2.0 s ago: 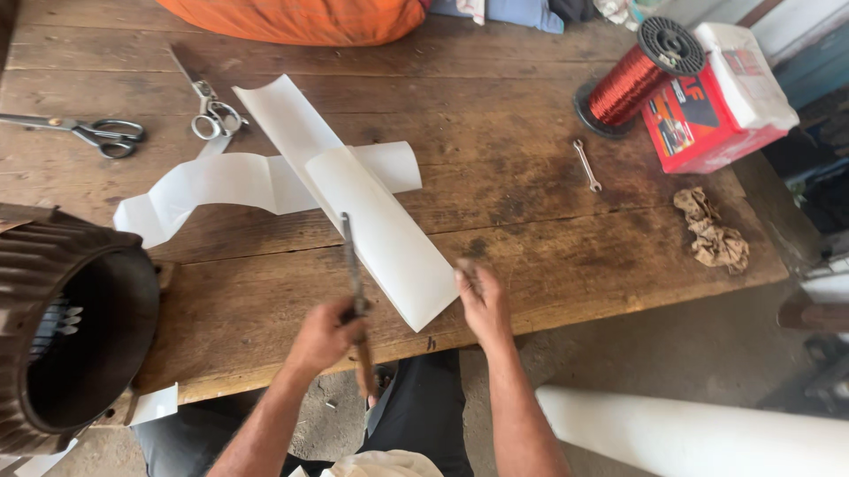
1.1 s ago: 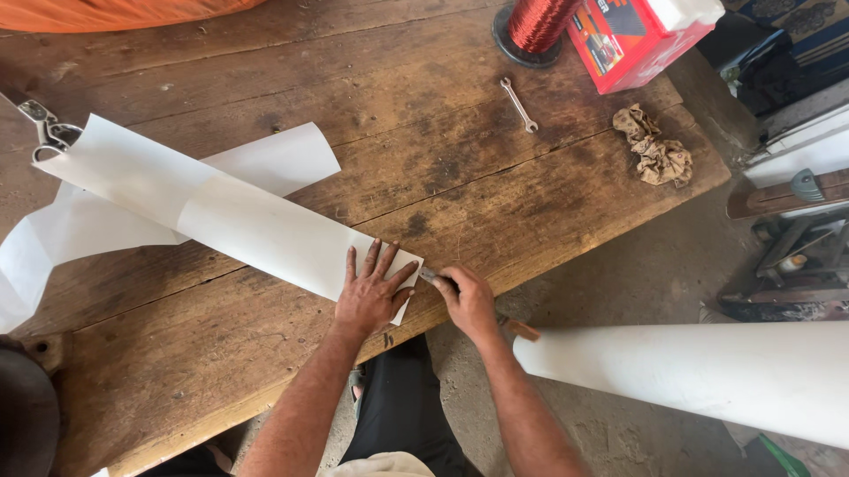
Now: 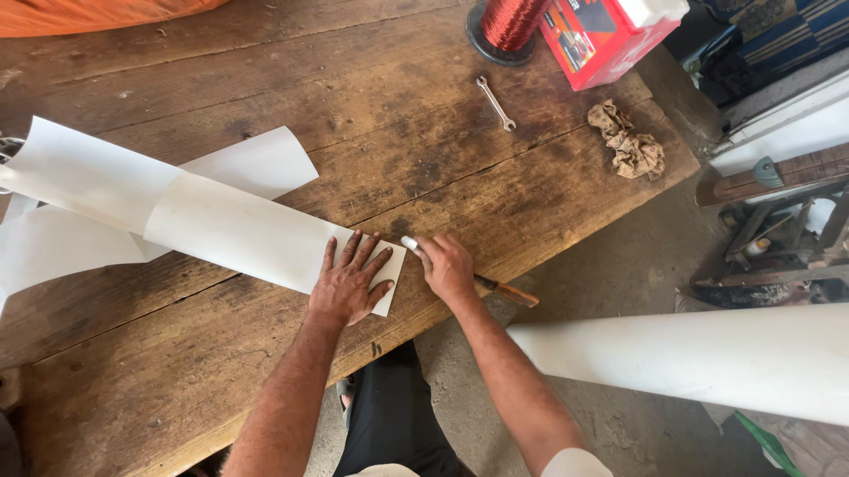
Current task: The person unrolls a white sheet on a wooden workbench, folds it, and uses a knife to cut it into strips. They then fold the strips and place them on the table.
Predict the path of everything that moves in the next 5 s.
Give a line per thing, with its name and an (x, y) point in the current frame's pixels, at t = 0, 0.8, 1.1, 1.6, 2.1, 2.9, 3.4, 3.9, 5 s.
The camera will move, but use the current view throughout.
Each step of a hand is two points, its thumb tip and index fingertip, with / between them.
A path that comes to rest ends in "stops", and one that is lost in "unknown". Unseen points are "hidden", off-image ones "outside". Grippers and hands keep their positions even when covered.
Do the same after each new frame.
wooden-handled knife: (474, 277) (449, 302) (443, 319) (393, 264) (388, 235) (208, 193) (233, 282) (310, 401) (299, 461)
long curled white strip: (126, 189) (126, 189) (126, 189) (106, 160) (112, 149) (90, 145) stops
short white strip: (269, 241) (269, 241) (269, 241) (205, 291) (187, 290) (156, 304) stops
left hand: (393, 286)/(389, 250) (384, 268)/(388, 244) (392, 302)/(379, 251) (292, 376)/(308, 337) (293, 359)/(275, 322) (303, 369)/(288, 324) (292, 353)/(277, 314) (291, 372)/(296, 333) (289, 371)/(297, 335)
right hand: (419, 253)/(420, 238) (399, 312)/(391, 304) (390, 329)/(383, 320) (351, 249)/(345, 220) (430, 210)/(406, 184) (286, 181)/(290, 172) (323, 248)/(330, 240) (375, 368)/(386, 350) (362, 416)/(373, 406)

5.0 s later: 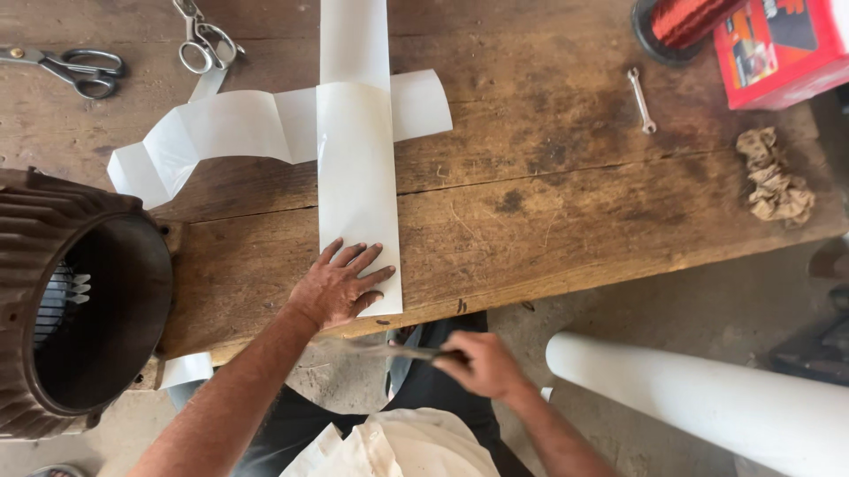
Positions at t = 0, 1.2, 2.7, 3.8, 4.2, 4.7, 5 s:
wooden-handled knife: (444, 355) (579, 157) stops
long curled white strip: (354, 64) (383, 168) (627, 110) stops
short white strip: (358, 199) (318, 240) (368, 205) (327, 243) (374, 237) (377, 310) (368, 314)
creased white strip: (283, 126) (283, 126) (283, 126) (283, 126) (283, 126) outside outside
left hand: (381, 299)/(393, 269) (335, 341)/(329, 291) (367, 313)/(365, 297) (388, 332)/(384, 318) (248, 151)/(220, 133) (230, 71)/outside (223, 178)/(178, 56)
right hand: (438, 358)/(448, 353) (434, 266)/(435, 257) (580, 211)/(586, 209) (425, 311)/(417, 289) (441, 295)/(436, 291) (474, 281)/(477, 280) (449, 248)/(436, 255)

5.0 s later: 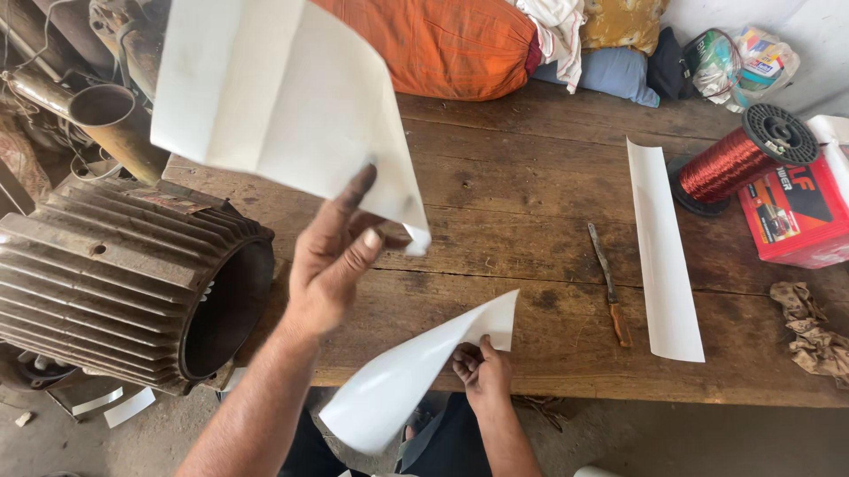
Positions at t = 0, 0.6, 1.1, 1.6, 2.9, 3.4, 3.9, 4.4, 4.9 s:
long curled white strip: (663, 252) (663, 252) (663, 252) (663, 252) (663, 252) (663, 252) (663, 252) (663, 252) (670, 228)
short white strip: (411, 371) (398, 312) (397, 327) (402, 337) (412, 309) (412, 301) (432, 274) (591, 178) (622, 165)
creased white strip: (312, 113) (681, 142) (434, 298) (437, 301) (526, 270) (503, 258) stops
left hand: (376, 234)/(369, 170) (680, 317)/(676, 219) (387, 321)/(366, 294) (397, 337)/(379, 314) (412, 363)/(403, 322) (398, 345)/(388, 316) (394, 348)/(385, 327) (523, 363)/(533, 316) (529, 359)/(528, 304)
right hand: (487, 337)/(474, 341) (474, 328)/(455, 336) (472, 329)/(457, 333) (480, 328)/(476, 332) (605, 327)/(601, 324) (495, 352)/(518, 334) (504, 288)/(503, 287) (611, 228)/(617, 228) (673, 304)/(679, 304)

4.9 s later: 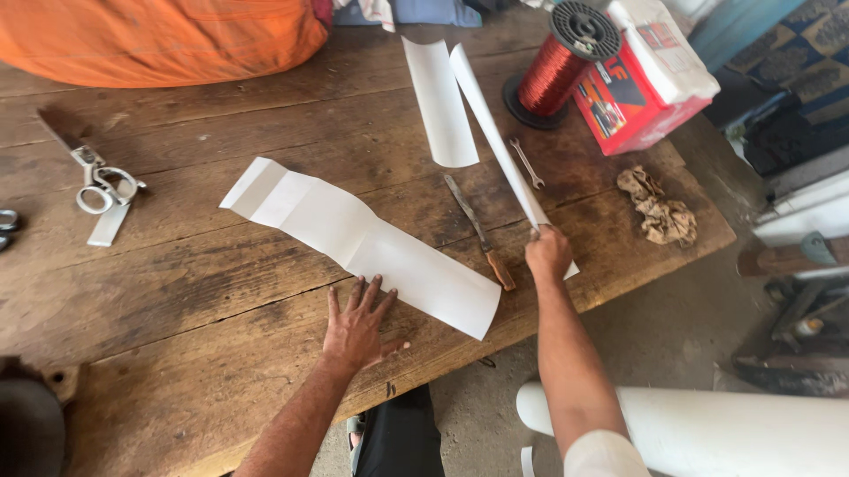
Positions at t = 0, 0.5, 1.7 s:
long curled white strip: (504, 156) (426, 344) (326, 318)
creased white strip: (363, 245) (332, 299) (330, 280)
left hand: (409, 347)/(394, 289) (407, 411)/(388, 362) (315, 333)/(291, 290)
right hand: (532, 228)/(538, 225) (387, 349)/(379, 330) (452, 353)/(449, 339)

